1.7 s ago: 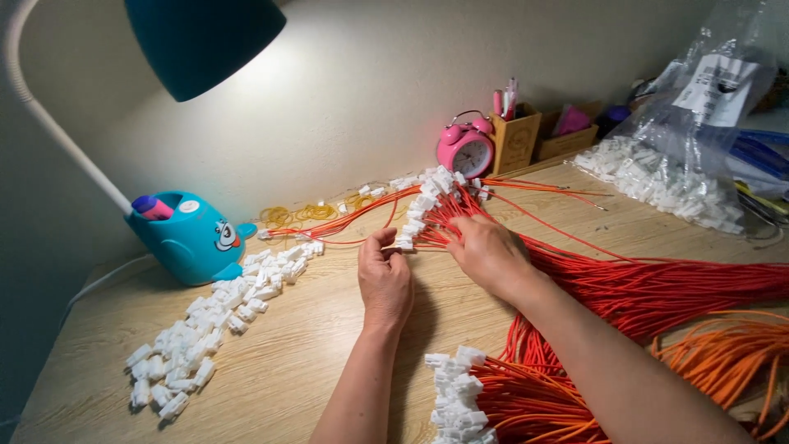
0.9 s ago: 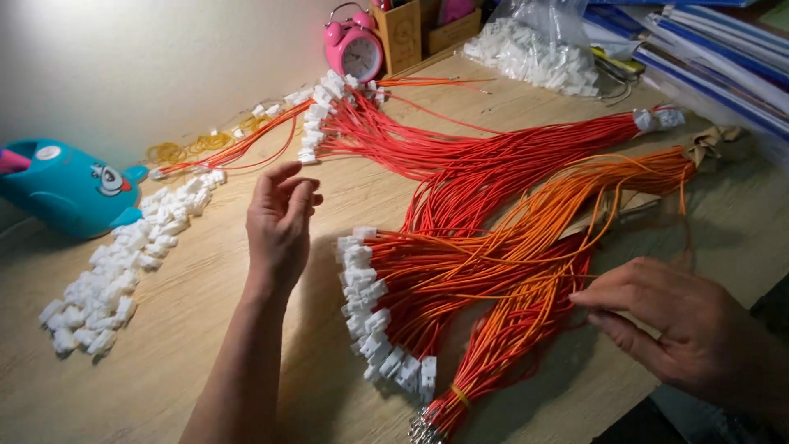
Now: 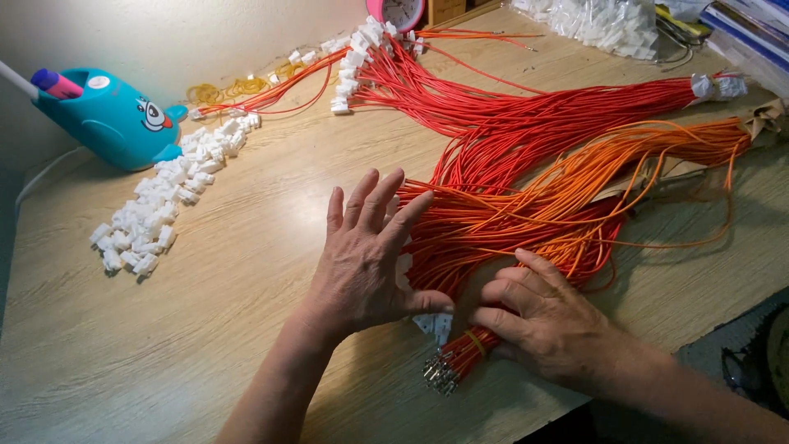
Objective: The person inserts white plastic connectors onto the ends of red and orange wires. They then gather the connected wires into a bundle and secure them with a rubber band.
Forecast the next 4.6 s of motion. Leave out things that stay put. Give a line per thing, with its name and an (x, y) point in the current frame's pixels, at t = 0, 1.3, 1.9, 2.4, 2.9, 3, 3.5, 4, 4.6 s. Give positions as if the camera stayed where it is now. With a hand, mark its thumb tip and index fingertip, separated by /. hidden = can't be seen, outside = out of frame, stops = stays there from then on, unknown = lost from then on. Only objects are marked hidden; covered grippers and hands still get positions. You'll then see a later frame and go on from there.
bundle of red and orange wires with bare metal terminals: (565, 261) (674, 233) (718, 233) (650, 248) (614, 139) (545, 147) (525, 177) (518, 180) (528, 186)
yellow rubber band: (476, 343) hidden hidden hidden (469, 156) (432, 142) (412, 177) (403, 178) (419, 153)
orange wire bundle with white connectors: (549, 200) (549, 200) (578, 166) (583, 161) (560, 200) (560, 200) (560, 200) (620, 146) (590, 168)
left hand: (451, 312)/(432, 197) (395, 200)/(400, 180) (632, 277)/(648, 182) (647, 185)/(644, 164) (429, 191)/(426, 123) (310, 133)/(410, 111) (372, 152)/(396, 164) (366, 153)/(386, 169) (406, 172)/(379, 126)
right hand: (489, 348)/(474, 315) (654, 315)/(617, 262) (516, 341)/(499, 326) (507, 324)/(476, 319) (481, 137)/(454, 149) (446, 126)/(434, 135) (647, 223)/(644, 174) (637, 195)/(631, 160) (452, 158)/(445, 132)

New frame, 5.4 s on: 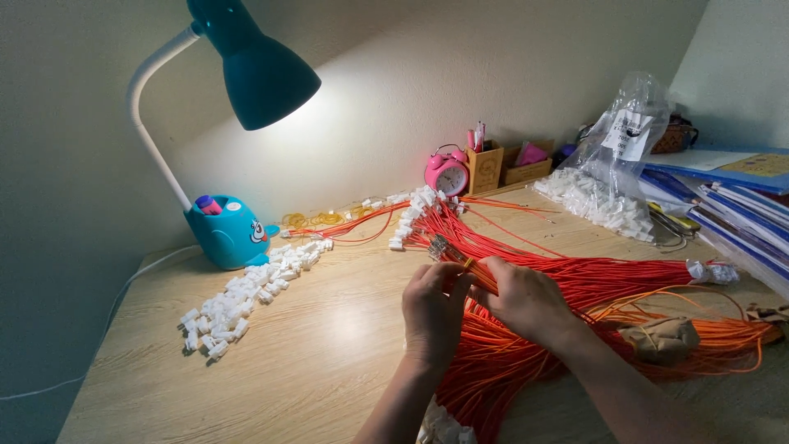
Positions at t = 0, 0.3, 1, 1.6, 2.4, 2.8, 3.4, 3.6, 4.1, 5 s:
bundle of red and orange wires with bare metal terminals: (561, 318) (563, 321) (566, 333) (567, 331) (566, 331) (569, 333) (549, 326) (544, 325) (543, 336) (548, 312)
yellow rubber band: (467, 265) (466, 262) (460, 264) (459, 274) (450, 284) (451, 281) (446, 288) (438, 285) (419, 270) (444, 254)
left hand: (470, 276)/(466, 270) (460, 265)/(459, 271) (425, 247)/(424, 256) (420, 255)/(418, 269) (426, 243)/(426, 246) (411, 231)/(414, 239) (431, 261)/(442, 255) (431, 265)/(438, 258) (418, 253)/(418, 262) (434, 269)/(433, 261)
right hand: (467, 288)/(490, 286) (472, 290)/(481, 264) (468, 292)/(478, 270) (465, 300)/(476, 273) (460, 311)/(468, 271) (463, 306)/(463, 259) (441, 311)/(455, 292) (434, 300)/(442, 282) (447, 323)/(434, 283) (455, 264)/(456, 260)

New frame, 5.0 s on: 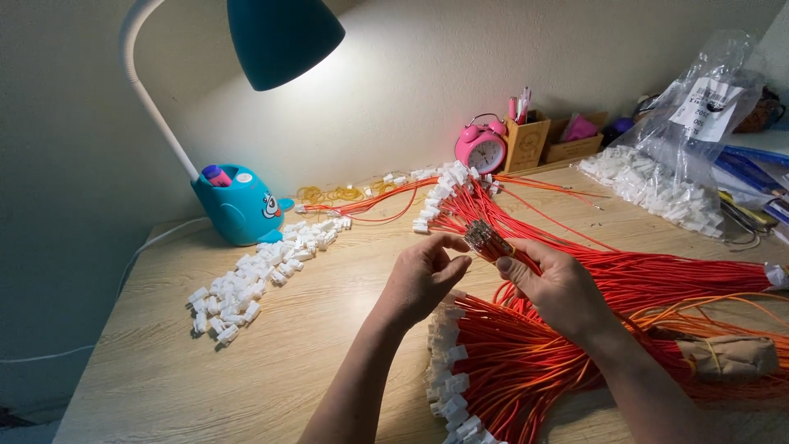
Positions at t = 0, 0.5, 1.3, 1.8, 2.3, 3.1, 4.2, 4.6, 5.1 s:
bundle of red and orange wires with bare metal terminals: (610, 327) (616, 338) (609, 330) (613, 331) (587, 327) (535, 307) (601, 330) (619, 356) (586, 361)
yellow rubber band: (482, 247) (492, 265) (484, 242) (465, 238) (353, 208) (375, 253) hidden hidden hidden
left hand: (469, 263)/(468, 253) (481, 298)/(453, 222) (467, 243)/(431, 198) (438, 232)/(441, 238) (345, 209)/(361, 207) (362, 256)/(363, 263) (516, 294)/(494, 272) (570, 338)/(548, 298) (536, 341)/(525, 339)
right hand: (499, 261)/(496, 255) (485, 279)/(486, 253) (499, 272)/(498, 239) (496, 266)/(494, 238) (478, 324)/(483, 260) (492, 317)/(487, 273) (520, 278)/(519, 253) (532, 318)/(514, 278) (593, 406)/(553, 310)

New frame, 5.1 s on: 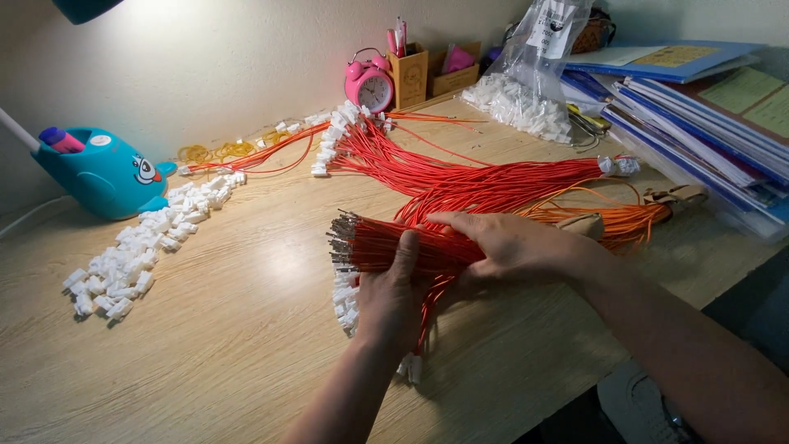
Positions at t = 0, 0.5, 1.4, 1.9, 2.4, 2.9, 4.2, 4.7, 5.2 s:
bundle of red and orange wires with bare metal terminals: (456, 250) (465, 243) (466, 244) (464, 237) (457, 246) (458, 239) (465, 246) (462, 245) (473, 249)
left hand: (412, 241)/(408, 245) (402, 231)/(397, 216) (407, 228)/(402, 221) (402, 226)/(424, 227) (409, 230)/(418, 228) (400, 224)/(408, 217) (370, 215)/(394, 214) (400, 220)/(395, 206) (403, 223)/(400, 214)
right hand: (463, 285)/(429, 215) (464, 232)/(439, 217) (469, 243)/(457, 209) (432, 215)/(411, 201) (419, 239)/(404, 213) (416, 201)/(408, 200) (405, 200)/(394, 194) (389, 206)/(388, 195) (403, 211)/(414, 200)

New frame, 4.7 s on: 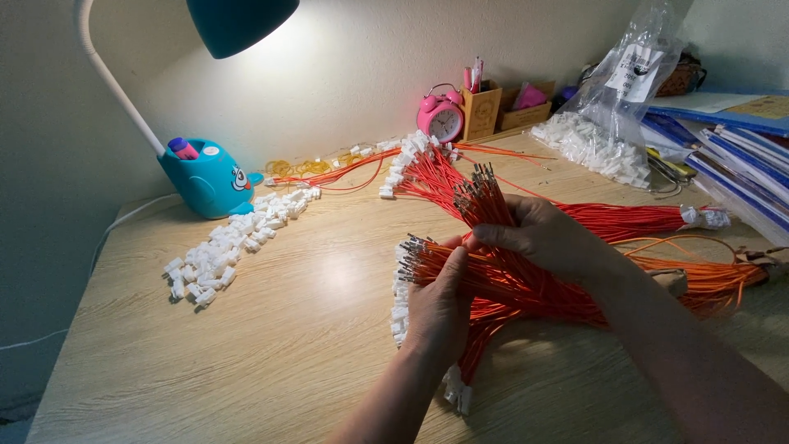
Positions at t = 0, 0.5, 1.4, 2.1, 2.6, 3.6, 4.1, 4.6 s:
bundle of red and orange wires with bare metal terminals: (530, 281) (541, 286) (585, 286) (552, 316) (544, 330) (530, 319) (526, 316) (520, 313)
left hand: (469, 249)/(463, 234) (471, 252)/(467, 243) (464, 255)/(466, 249) (457, 247)/(457, 239) (459, 241)/(475, 244) (436, 250)/(426, 223) (432, 234)/(432, 214) (372, 197)/(369, 192)
right hand: (461, 234)/(460, 223) (475, 240)/(485, 231) (672, 177)/(657, 193) outside/(480, 411) (477, 320)/(461, 279) (439, 252)/(449, 259) (447, 240)/(462, 250) (455, 243)/(465, 256)

